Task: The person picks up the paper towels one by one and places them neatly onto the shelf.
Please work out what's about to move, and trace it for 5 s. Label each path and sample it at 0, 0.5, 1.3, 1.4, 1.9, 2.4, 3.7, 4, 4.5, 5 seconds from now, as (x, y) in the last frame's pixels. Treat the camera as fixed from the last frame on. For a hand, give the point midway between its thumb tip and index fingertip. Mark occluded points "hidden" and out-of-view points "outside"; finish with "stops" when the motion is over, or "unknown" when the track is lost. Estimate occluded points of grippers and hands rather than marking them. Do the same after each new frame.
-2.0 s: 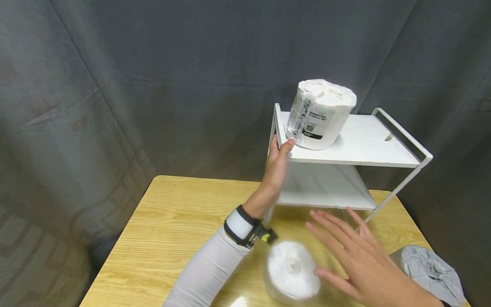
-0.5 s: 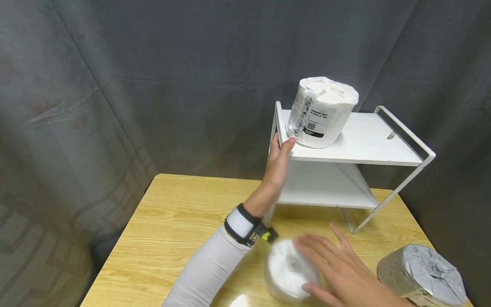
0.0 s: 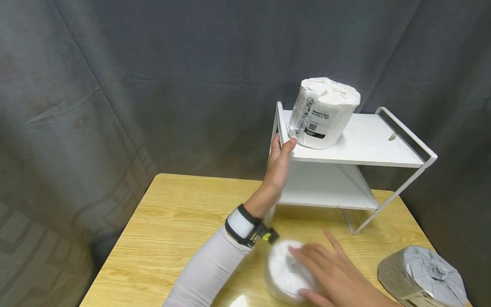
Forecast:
right hand: (297, 273) (294, 275) (294, 279) (294, 280) (290, 285) (284, 287) (282, 286) (281, 286) stops

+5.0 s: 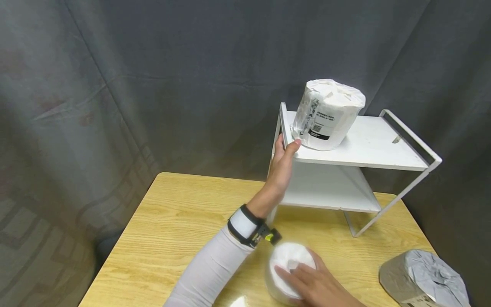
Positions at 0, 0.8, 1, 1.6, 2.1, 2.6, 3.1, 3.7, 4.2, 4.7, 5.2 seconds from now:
plain white wrapped paper roll: (293, 273) (296, 274) (298, 274) (303, 272) (309, 271) (313, 270) (321, 267) (330, 263) (336, 260) (342, 258) (351, 253)
right hand: (284, 290) (288, 289) (291, 289) (297, 285) (303, 284) (308, 280) (316, 279) (326, 274) (332, 275) (339, 271) (348, 266)

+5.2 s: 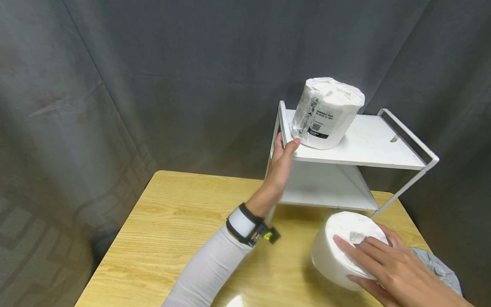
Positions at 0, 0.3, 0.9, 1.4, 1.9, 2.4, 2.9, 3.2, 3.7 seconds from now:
plain white wrapped paper roll: (349, 252) (353, 248) (361, 238) (368, 231) (381, 221) (396, 209) (408, 195) (414, 185) (420, 172)
right hand: (346, 264) (351, 260) (362, 250) (370, 241) (386, 228) (405, 214) (418, 197) (426, 184) (427, 166)

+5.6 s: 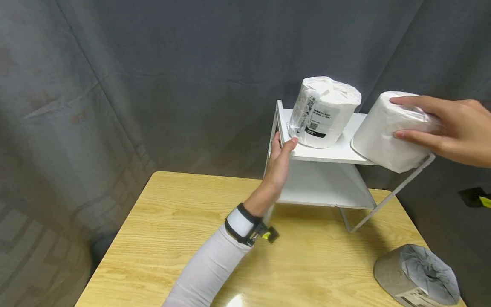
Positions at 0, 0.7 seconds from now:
plain white wrapped paper roll: (395, 131) (385, 123)
right hand: (401, 116) (391, 109)

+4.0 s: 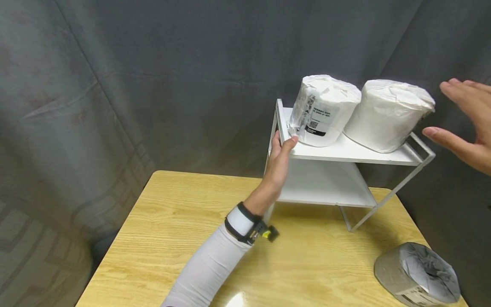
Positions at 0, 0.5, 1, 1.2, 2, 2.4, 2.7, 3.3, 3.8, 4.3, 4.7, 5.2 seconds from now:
right hand: (444, 100) (459, 120) (466, 140) (465, 148) (463, 174) (459, 190) (454, 200) (444, 216) (439, 230) (429, 240) (428, 250) (423, 259)

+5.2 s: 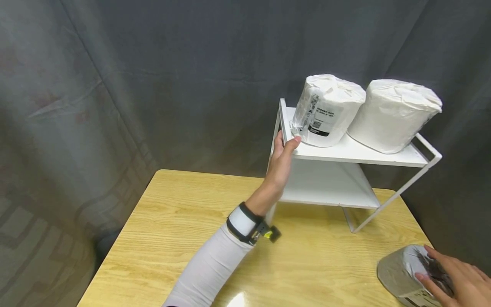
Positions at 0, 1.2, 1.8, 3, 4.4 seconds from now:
right hand: (427, 262) (421, 272) (415, 272) (412, 267) (420, 265)

